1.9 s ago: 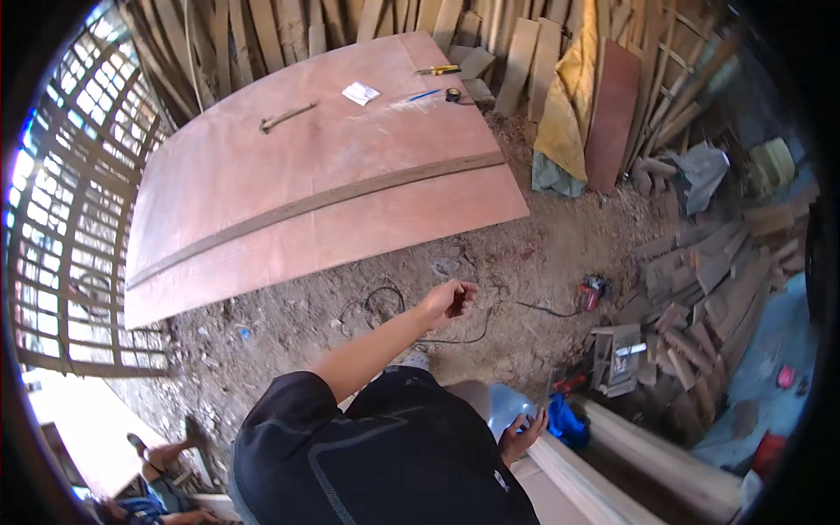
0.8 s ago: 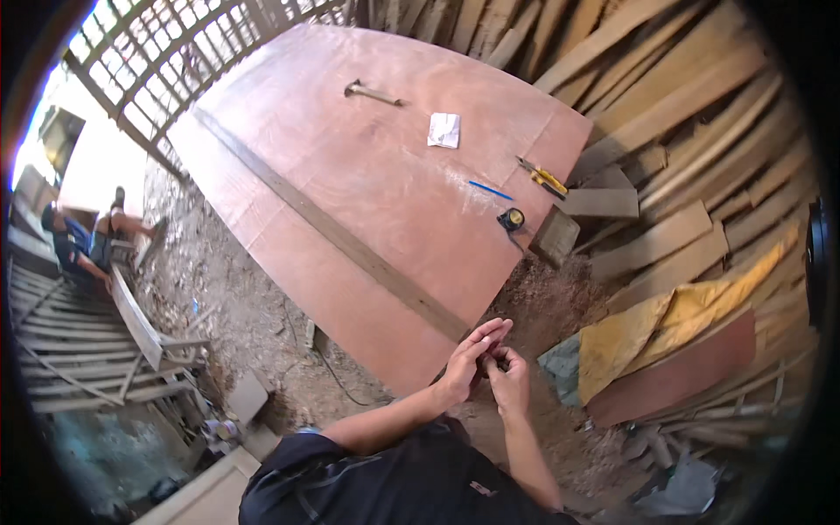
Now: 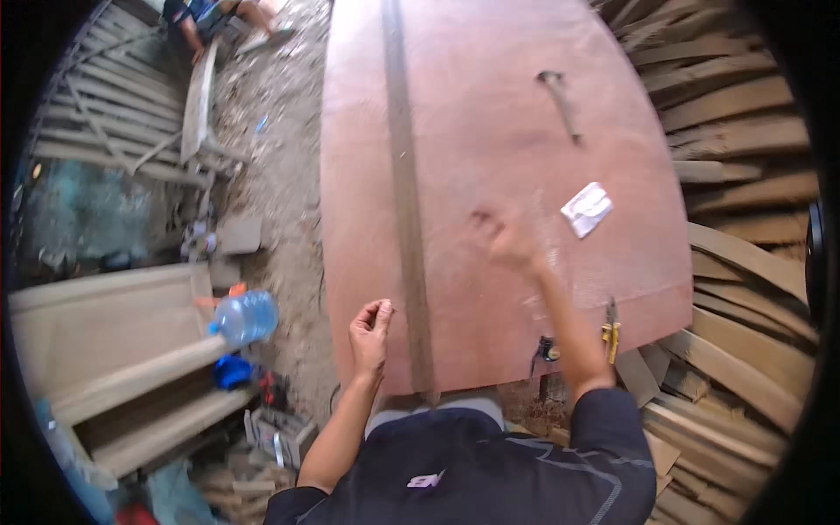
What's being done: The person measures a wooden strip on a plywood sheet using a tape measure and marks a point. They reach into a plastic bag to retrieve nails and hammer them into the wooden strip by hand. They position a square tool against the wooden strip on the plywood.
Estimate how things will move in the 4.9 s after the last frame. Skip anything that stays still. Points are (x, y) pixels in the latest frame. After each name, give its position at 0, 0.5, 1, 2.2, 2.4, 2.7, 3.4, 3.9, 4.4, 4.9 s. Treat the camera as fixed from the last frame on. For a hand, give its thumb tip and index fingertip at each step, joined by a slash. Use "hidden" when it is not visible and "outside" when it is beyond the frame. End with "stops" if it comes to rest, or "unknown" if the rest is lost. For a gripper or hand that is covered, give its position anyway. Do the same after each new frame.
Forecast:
claw hammer with wooden handle: (560, 102) (565, 105) (592, 232) (462, 322) (448, 322) (452, 323) (461, 323) (464, 327) (490, 332) (459, 316)
left hand: (389, 306)/(392, 305) (371, 385)/(368, 388) (421, 296)/(418, 293) (426, 300)/(418, 278) (424, 302)/(416, 277) (426, 301)/(417, 276) (425, 303)/(415, 275) (459, 234)/(455, 215) (466, 232)/(468, 217) (468, 232)/(470, 216)
right hand: (478, 229)/(487, 205) (573, 111)/(586, 112) (589, 261)/(577, 243) (471, 361)/(475, 343) (465, 358)/(468, 341) (467, 357)/(470, 340) (470, 359)/(475, 342) (470, 369)/(475, 350) (473, 365)/(481, 347) (469, 353)/(474, 339)

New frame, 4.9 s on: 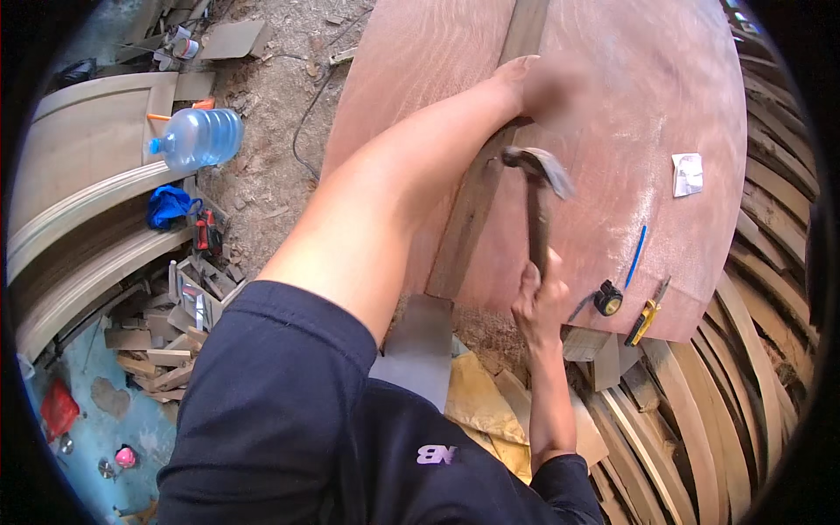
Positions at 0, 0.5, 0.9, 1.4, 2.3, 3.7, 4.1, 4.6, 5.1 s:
claw hammer with wooden handle: (538, 205) (624, 251) (621, 245) (590, 249) (610, 203) (627, 188) stops
long wooden strip: (525, 33) (525, 33) (525, 33) (527, 37) (528, 32) (530, 16) stops
left hand: (571, 99)/(579, 83) (574, 97)/(583, 79) (571, 95)/(581, 77) (487, 240)/(453, 182) (463, 248)/(432, 209) (443, 206)/(410, 192) (560, 242)/(556, 265) (572, 256)/(554, 261) (530, 262)/(522, 258)
right hand: (531, 267)/(542, 248) (551, 283)/(562, 264) (565, 295)/(582, 274) (578, 286)/(597, 278) (594, 238)/(610, 227) (595, 239)/(627, 227) (545, 293)/(554, 277) (543, 300)/(547, 297) (646, 264)/(644, 265)

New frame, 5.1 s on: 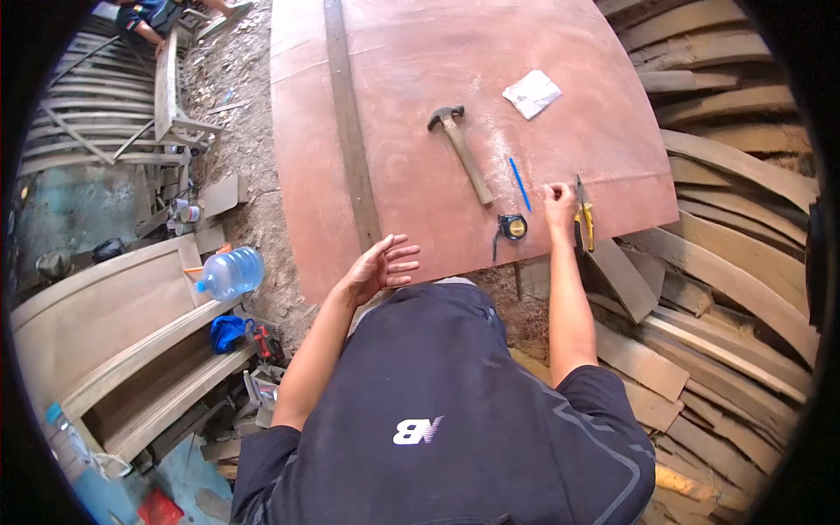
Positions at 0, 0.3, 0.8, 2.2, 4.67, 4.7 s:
metal try square with red handle: hidden hidden hidden (285, 403) (258, 442) (259, 441)
left hand: (388, 236)/(407, 239) (365, 330)/(387, 324) (331, 497)/(353, 482) (281, 476)/(280, 464) (249, 468)/(257, 445) (251, 464)/(260, 441)
right hand: (542, 183)/(546, 185) (537, 184)/(543, 182) (415, 169)/(415, 158) (274, 385)/(274, 385) (309, 456)/(289, 462) (309, 453)/(290, 458)

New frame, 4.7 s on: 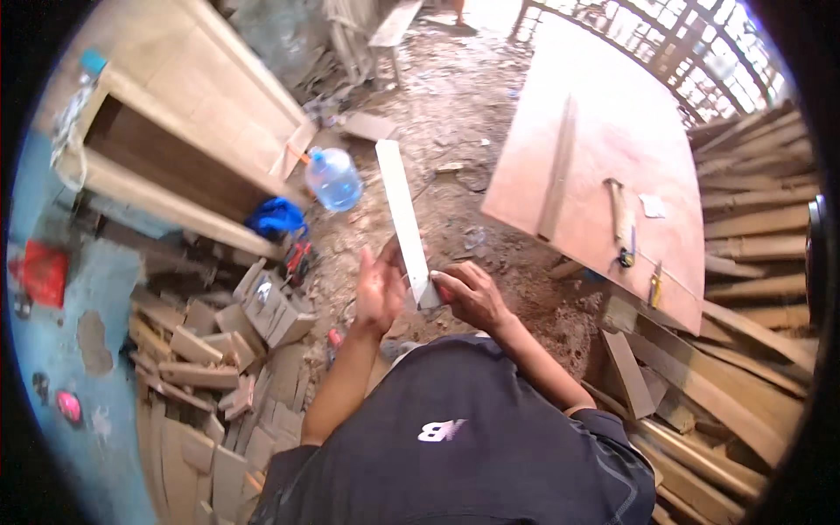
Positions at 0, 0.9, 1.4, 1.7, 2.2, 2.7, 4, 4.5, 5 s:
metal try square with red handle: (406, 234) (543, 203) (628, 224) (613, 196) (590, 168) (617, 210) (595, 232) (585, 259) (585, 259)
long wooden strip: (562, 155) (562, 155) (562, 155) (562, 155) (562, 155) (562, 155) (562, 155) (531, 178) (526, 184)
left hand: (359, 247)/(407, 234) (546, 194)/(530, 162) (472, 173)/(465, 168) (543, 187)/(541, 201) (595, 179)/(594, 184) (629, 210)/(624, 221) (538, 241)/(527, 241) (541, 242)/(529, 224) (547, 239)/(538, 222)
right hand: (446, 288)/(435, 271) (558, 213)/(557, 204) (625, 222)/(627, 209) (628, 229)/(634, 218) (611, 232)/(643, 213) (642, 249)/(635, 242) (613, 252)/(614, 257) (616, 266)/(618, 273) (615, 268)/(618, 276)

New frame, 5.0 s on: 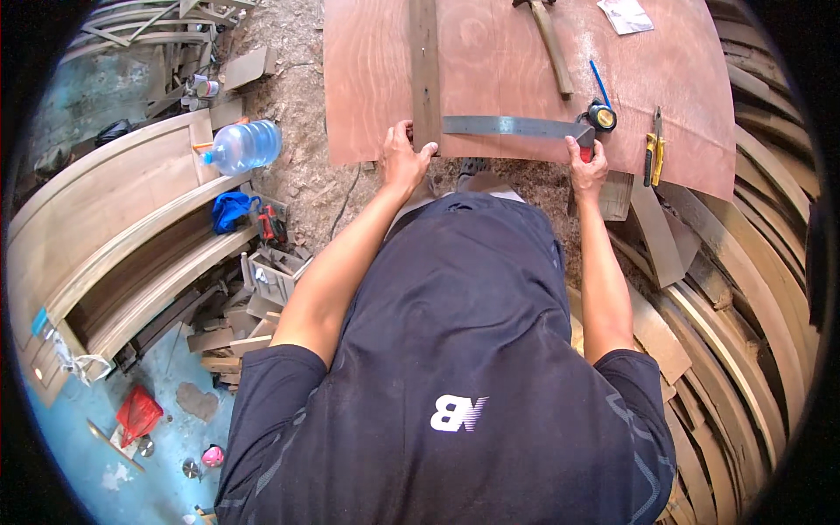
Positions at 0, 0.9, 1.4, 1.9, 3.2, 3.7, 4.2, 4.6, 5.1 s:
left hand: (434, 144)/(412, 124) (433, 145)/(413, 126) (433, 145)/(413, 126) (433, 146)/(413, 126) (442, 150)/(414, 126) (448, 149)/(417, 125) stops

